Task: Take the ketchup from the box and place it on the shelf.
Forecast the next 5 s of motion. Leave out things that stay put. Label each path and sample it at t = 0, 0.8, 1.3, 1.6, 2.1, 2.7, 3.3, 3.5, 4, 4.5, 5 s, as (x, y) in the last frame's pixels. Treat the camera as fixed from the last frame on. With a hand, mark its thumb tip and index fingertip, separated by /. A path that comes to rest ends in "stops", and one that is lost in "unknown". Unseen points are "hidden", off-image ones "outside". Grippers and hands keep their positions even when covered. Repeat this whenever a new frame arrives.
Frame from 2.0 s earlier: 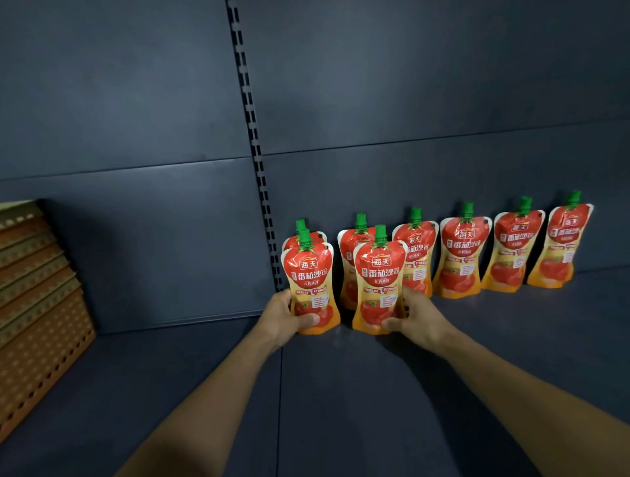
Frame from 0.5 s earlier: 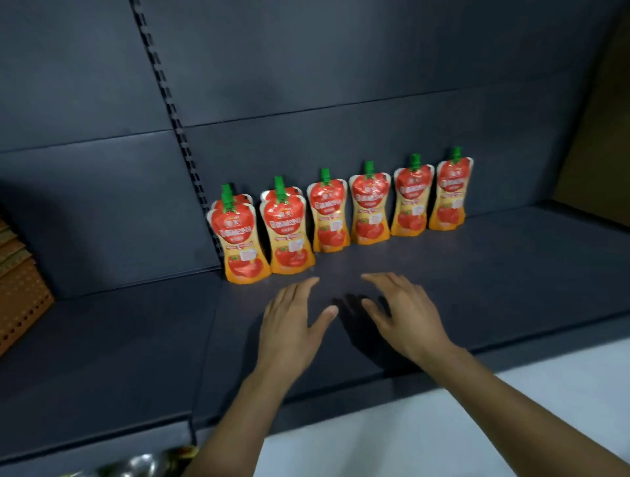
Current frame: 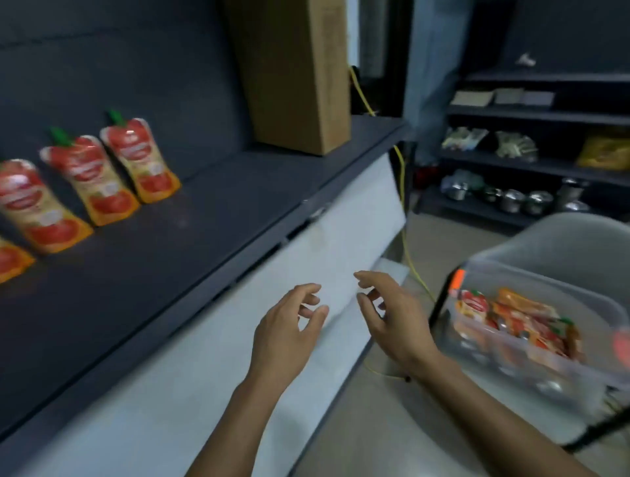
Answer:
red ketchup pouch with green cap: hidden (489, 289) (478, 315) (478, 318) (484, 305) (498, 285) (313, 257) (184, 251) outside outside outside
red ketchup pouch with green cap: hidden (536, 303) (530, 320) (529, 317) (539, 306) (549, 280) (374, 238) (260, 224) (57, 230) (25, 239) outside
left hand: (324, 307)/(323, 289) (503, 297)/(495, 294) (488, 315)/(467, 294) (493, 310)/(471, 304) (487, 293)/(479, 291) (497, 264)/(490, 262) (302, 226)/(298, 220) (171, 221)/(170, 210) outside outside outside
right hand: (361, 297)/(354, 276) (549, 321)/(544, 320) (543, 327)/(546, 328) (528, 318)/(536, 324) (537, 308)/(538, 310) (546, 278)/(541, 275) (370, 231)/(361, 228) (257, 208)/(252, 206) (53, 226)/(58, 214) (27, 220)/(25, 217) (1, 192)/(1, 193)

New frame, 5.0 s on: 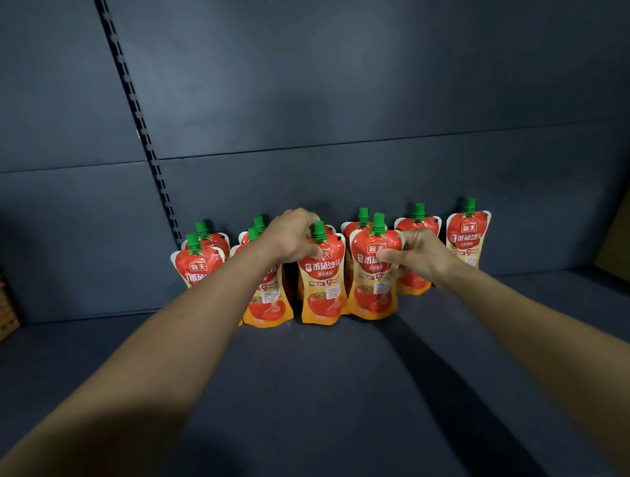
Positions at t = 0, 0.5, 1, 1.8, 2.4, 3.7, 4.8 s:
left hand: (323, 255)/(318, 240) (315, 255)/(316, 234) (317, 254)/(315, 229) (606, 454)/(592, 393) unknown
right hand: (376, 255)/(378, 257) (371, 255)/(369, 256) (374, 258)/(375, 246) outside unknown

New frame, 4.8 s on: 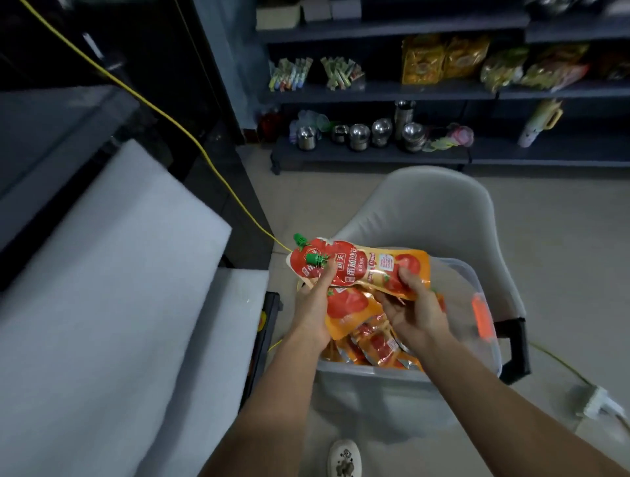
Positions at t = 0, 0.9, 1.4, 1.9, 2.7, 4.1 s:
red ketchup pouch with green cap: (335, 293) outside hidden hidden hidden hidden
red ketchup pouch with green cap: (374, 269) outside outside outside outside outside
left hand: (343, 260)/(339, 275) outside unknown
right hand: (394, 272)/(387, 272) outside unknown

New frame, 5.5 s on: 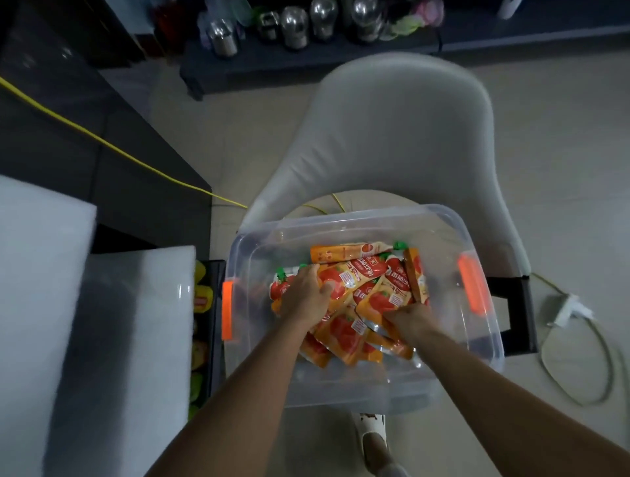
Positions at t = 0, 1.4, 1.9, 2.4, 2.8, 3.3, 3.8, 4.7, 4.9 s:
red ketchup pouch with green cap: (346, 277) outside hidden hidden hidden hidden hidden hidden hidden
red ketchup pouch with green cap: (389, 293) outside hidden hidden hidden hidden hidden hidden hidden
left hand: (330, 278)/(317, 262) (301, 461)/(288, 394) unknown
right hand: (379, 309)/(384, 314) (329, 442)/(350, 392) unknown

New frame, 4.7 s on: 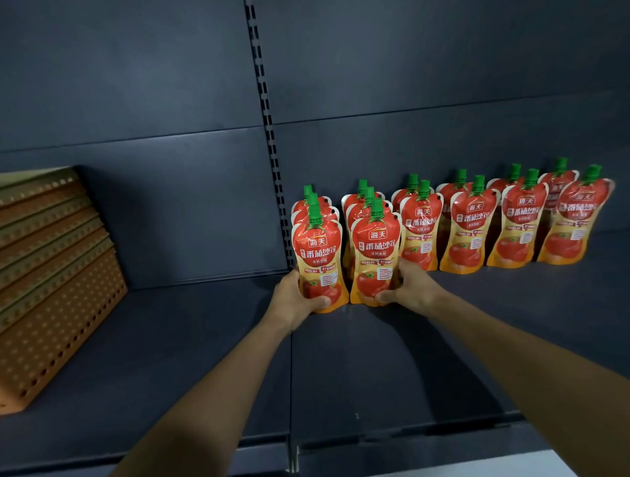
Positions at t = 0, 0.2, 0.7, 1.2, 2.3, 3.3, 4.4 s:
left hand: (333, 303)/(316, 277) (332, 302)/(307, 277) (449, 358)/(421, 319) outside outside outside outside
right hand: (373, 299)/(377, 265) (377, 298)/(387, 263) (489, 364)/(481, 329) outside outside outside outside

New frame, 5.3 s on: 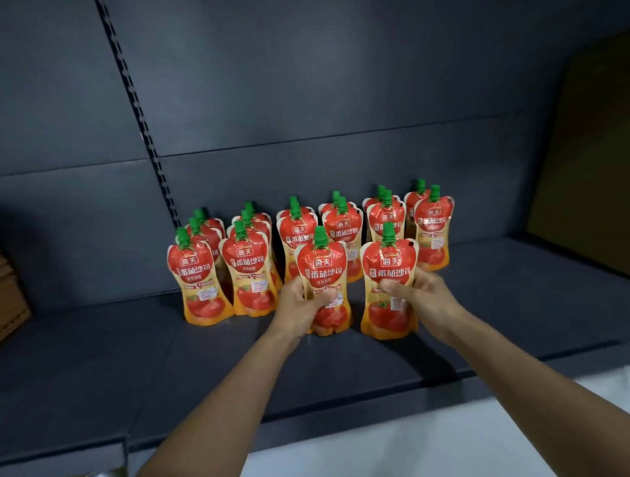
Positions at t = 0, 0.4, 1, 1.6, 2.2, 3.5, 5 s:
red ketchup pouch with green cap: (325, 286) (319, 284) (304, 265) (302, 264) (312, 264) hidden hidden
red ketchup pouch with green cap: (389, 287) (379, 279) (346, 255) (344, 255) (357, 244) hidden hidden
left hand: (336, 293)/(331, 278) (320, 255)/(316, 245) (304, 241)/(296, 226) (300, 243)/(301, 220) (425, 284)/(412, 255) outside outside
right hand: (381, 284)/(378, 271) (380, 259)/(390, 260) (350, 238)/(351, 238) (352, 241)/(351, 230) (443, 292)/(445, 264) outside outside

